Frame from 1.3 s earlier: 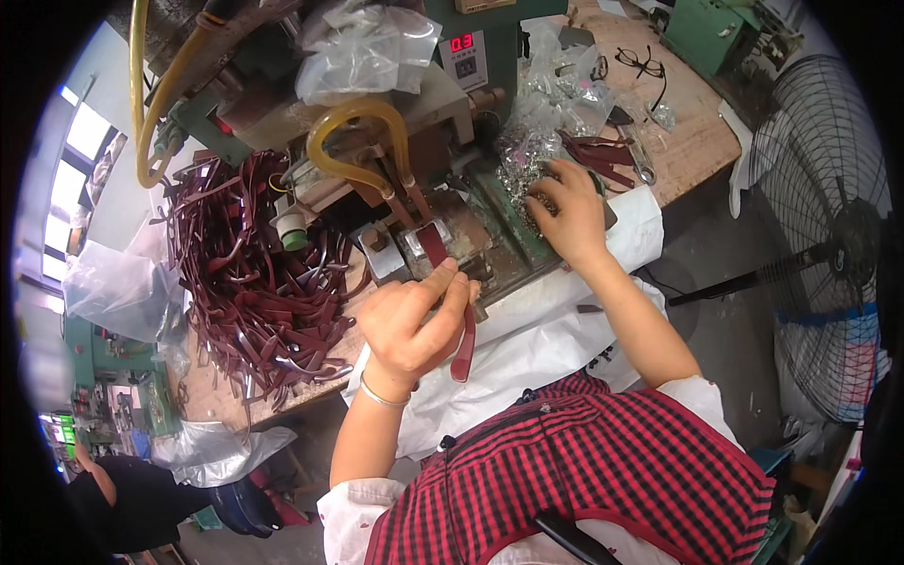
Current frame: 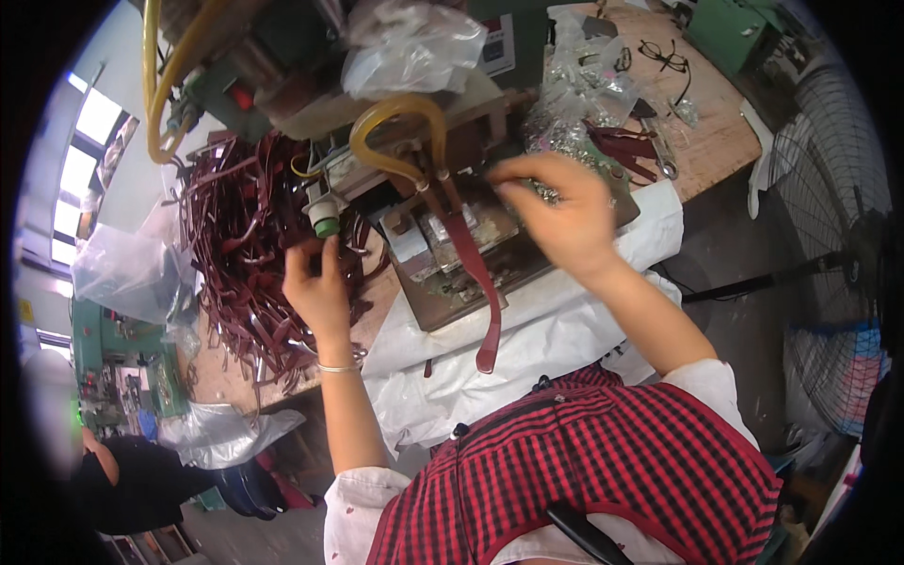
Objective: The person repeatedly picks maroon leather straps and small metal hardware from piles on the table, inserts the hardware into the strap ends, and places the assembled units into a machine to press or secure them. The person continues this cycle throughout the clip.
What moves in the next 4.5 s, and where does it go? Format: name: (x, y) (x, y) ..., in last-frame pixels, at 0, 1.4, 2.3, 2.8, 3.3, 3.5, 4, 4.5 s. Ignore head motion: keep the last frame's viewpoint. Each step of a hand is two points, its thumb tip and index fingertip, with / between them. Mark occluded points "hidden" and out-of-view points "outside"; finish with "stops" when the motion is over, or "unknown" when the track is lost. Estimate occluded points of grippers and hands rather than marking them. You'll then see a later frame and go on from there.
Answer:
maroon strap: (319, 254) (564, 337) stops
maroon strap: hidden hidden (329, 268) (348, 339) (480, 285) (487, 284) stops
left hand: (331, 238)/(325, 247) (336, 321)/(332, 316) (333, 265)/(334, 263) (374, 319)/(350, 304) (499, 279)/(490, 276) (494, 287)/(491, 277) (358, 279)/(359, 272) (311, 248)/(312, 239)
right hand: (509, 188)/(502, 172) (583, 178)/(586, 172) (496, 190)/(489, 176) (452, 211)/(456, 166) (555, 188)/(558, 176) (563, 175)/(562, 166) (549, 150)/(548, 141) (569, 200)/(563, 186)

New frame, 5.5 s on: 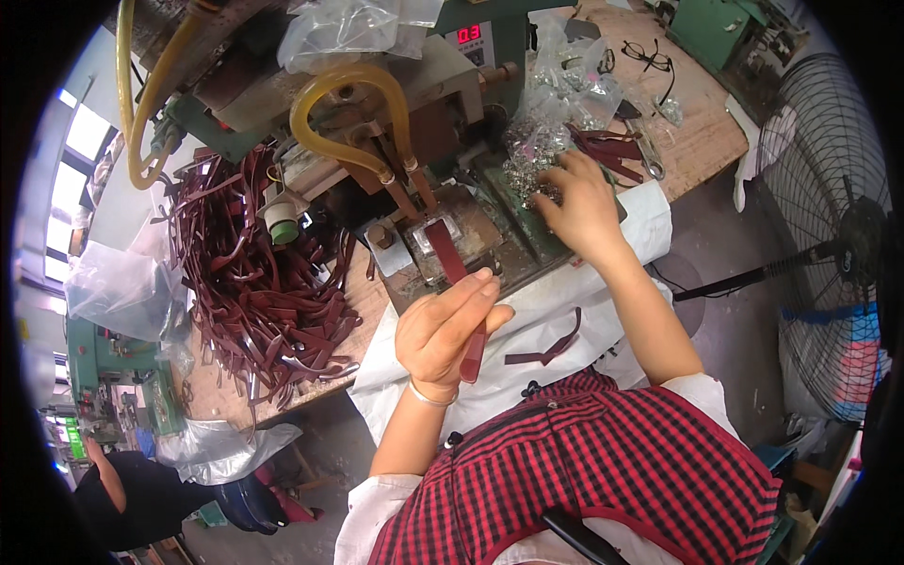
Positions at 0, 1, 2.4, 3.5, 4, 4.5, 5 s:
maroon strap: (466, 292) (525, 334) stops
maroon strap: hidden hidden hidden hidden (321, 275) (395, 308) (468, 293)
left hand: (514, 308)/(492, 288) (346, 223)/(339, 231) (478, 286)/(479, 280) (345, 234)/(342, 235) (300, 271)/(306, 260) (398, 313)/(399, 305) (477, 288)/(482, 281)
right hand: (538, 197)/(543, 177) (530, 167)/(529, 153) (530, 193)/(528, 173) (540, 171)/(538, 159) (462, 206)/(461, 181) (451, 234)/(449, 179) (540, 188)/(543, 179)

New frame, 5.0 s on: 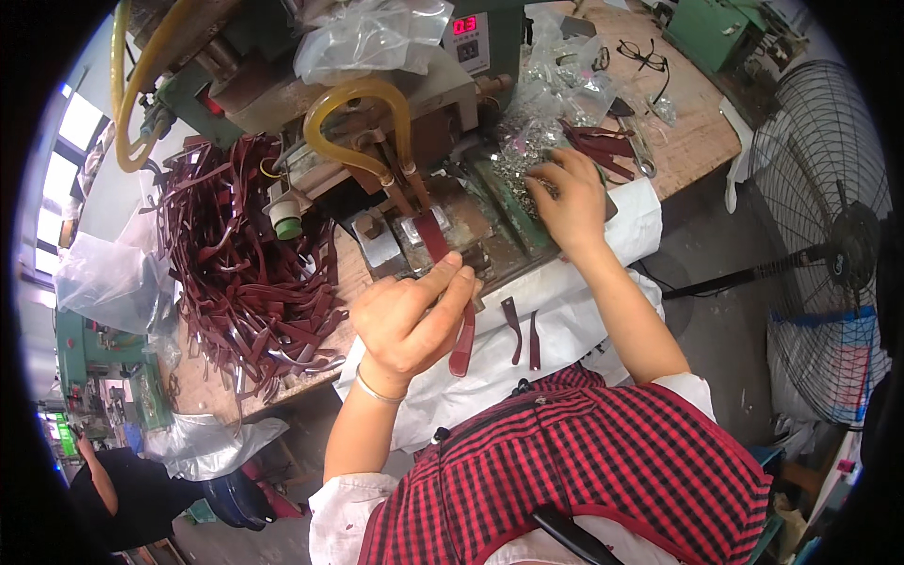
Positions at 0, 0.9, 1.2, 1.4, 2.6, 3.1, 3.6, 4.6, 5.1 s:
maroon strap: (455, 285) (549, 344) stops
maroon strap: hidden hidden hidden (301, 270) (525, 353) stops
maroon strap: hidden hidden hidden hidden hidden hidden (284, 278) (454, 284) (551, 315)
left hand: (465, 281)/(470, 274) (326, 216)/(327, 216) (297, 222)/(295, 224) (291, 252)/(288, 243) (439, 315)/(437, 304) (292, 340)/(294, 324) (273, 275)/(259, 262) (457, 270)/(462, 264) (384, 341)/(383, 327)
right hand: (530, 182)/(534, 173) (565, 183)/(564, 173) (546, 196)/(539, 180) (448, 196)/(446, 157) (526, 174)/(523, 159) (533, 164)/(532, 155) (501, 190)/(495, 176) (532, 190)/(539, 171) (554, 168)/(557, 158)

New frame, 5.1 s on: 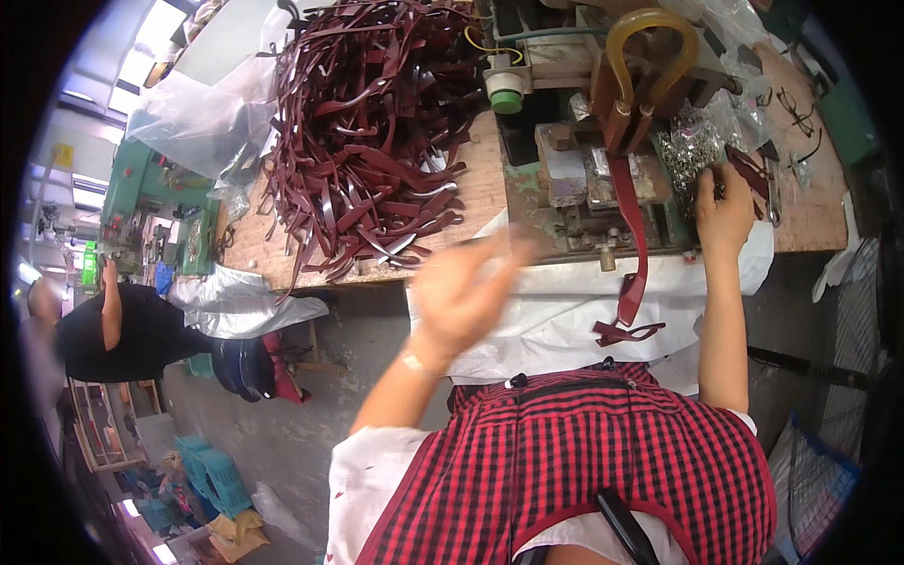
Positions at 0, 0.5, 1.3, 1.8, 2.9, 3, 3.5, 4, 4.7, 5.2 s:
maroon strap: hidden (391, 201) (425, 168) (522, 228) (584, 236) (584, 238) (602, 293) stops
maroon strap: hidden hidden hidden hidden hidden hidden hidden hidden (444, 182) (605, 232)
left hand: (508, 260)/(520, 245) (404, 220)/(414, 203) (426, 160)/(442, 151) (572, 277)/(553, 209) (634, 260)/(643, 246) (634, 259)/(643, 244) (547, 266)/(547, 252) (438, 200)/(436, 195) (448, 184)/(444, 180) (583, 230)/(596, 219)
right hand: (709, 173)/(713, 166) (698, 152)/(699, 146) (617, 145)/(636, 105) (719, 228)/(732, 211) (730, 166)/(728, 165) (729, 166)/(728, 165) (684, 168)/(690, 166) (691, 155)/(693, 144) (623, 151)/(630, 128) (643, 178)/(647, 135)

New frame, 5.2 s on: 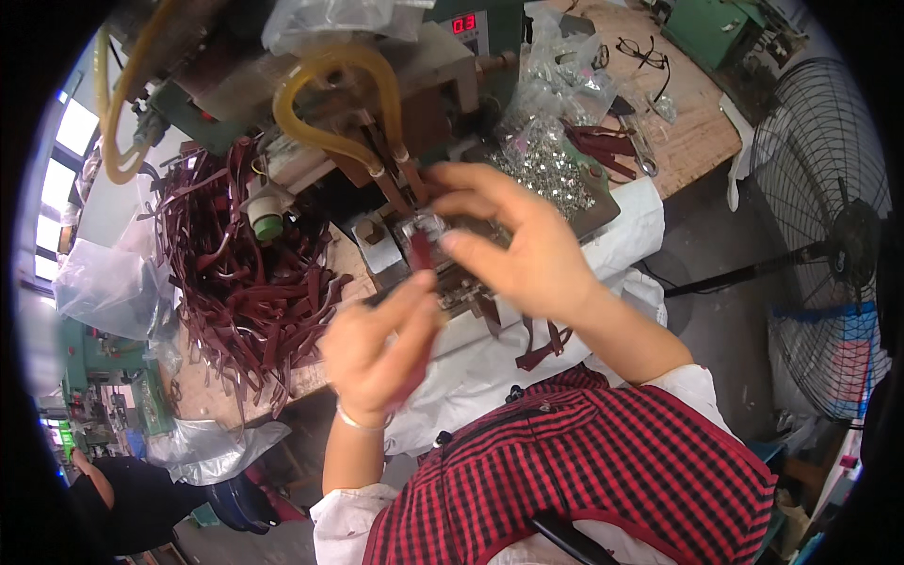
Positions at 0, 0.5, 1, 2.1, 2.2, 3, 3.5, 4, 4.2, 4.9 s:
maroon strap: (425, 308) (456, 285) (509, 363) stops
maroon strap: hidden hidden hidden (262, 298) (255, 243) (451, 292) (467, 287) stops
maroon strap: hidden hidden hidden hidden hidden hidden hidden hidden (272, 360) (285, 331)
left hand: (421, 304)/(422, 294) (453, 288)/(463, 280) (299, 348)/(295, 341) (272, 288)/(274, 275) (261, 234)/(264, 225) (477, 286)/(470, 279) (382, 344)/(380, 327) (295, 365)/(300, 354) (277, 383)/(282, 365) (290, 320)/(291, 307)
right hand: (460, 227)/(452, 182) (520, 202)/(521, 186) (529, 163)/(528, 151) (479, 169)/(475, 157) (427, 208)/(426, 179) (546, 172)/(551, 164) (574, 164)/(573, 151) (549, 162)/(548, 154) (597, 179)/(594, 169) (422, 213)/(428, 166)

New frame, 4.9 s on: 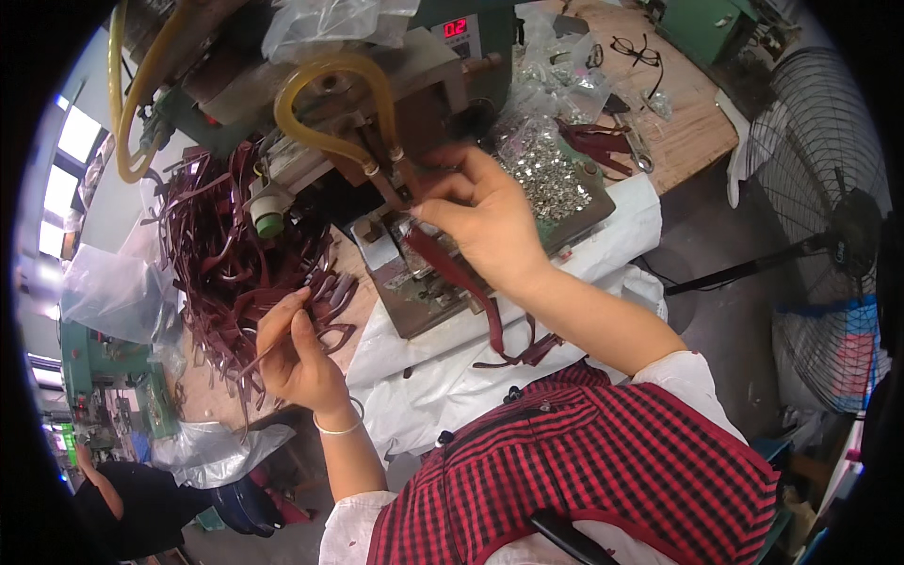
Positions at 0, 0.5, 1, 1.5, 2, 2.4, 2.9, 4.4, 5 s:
maroon strap: (290, 325) (459, 279) (458, 283) (458, 283) (458, 283) hidden hidden hidden hidden
maroon strap: hidden hidden hidden (259, 350) (298, 294) (288, 317) (461, 282) stops
maroon strap: hidden hidden hidden hidden hidden hidden hidden (310, 284) (255, 228)
left hand: (294, 315)/(295, 303) (472, 271)/(465, 269) (345, 359)/(339, 347) (268, 363)/(268, 351) (301, 294)/(305, 286) (303, 302)/(304, 289) (479, 281)/(475, 274) (313, 279)/(316, 281) (246, 210)/(259, 201)
right hand: (421, 210)/(427, 165) (535, 186)/(541, 172) (555, 169)/(553, 158) (538, 163)/(538, 150) (459, 197)/(457, 162) (424, 215)/(430, 164) (541, 187)/(544, 175) (441, 200)/(443, 172) (423, 209)/(428, 156)

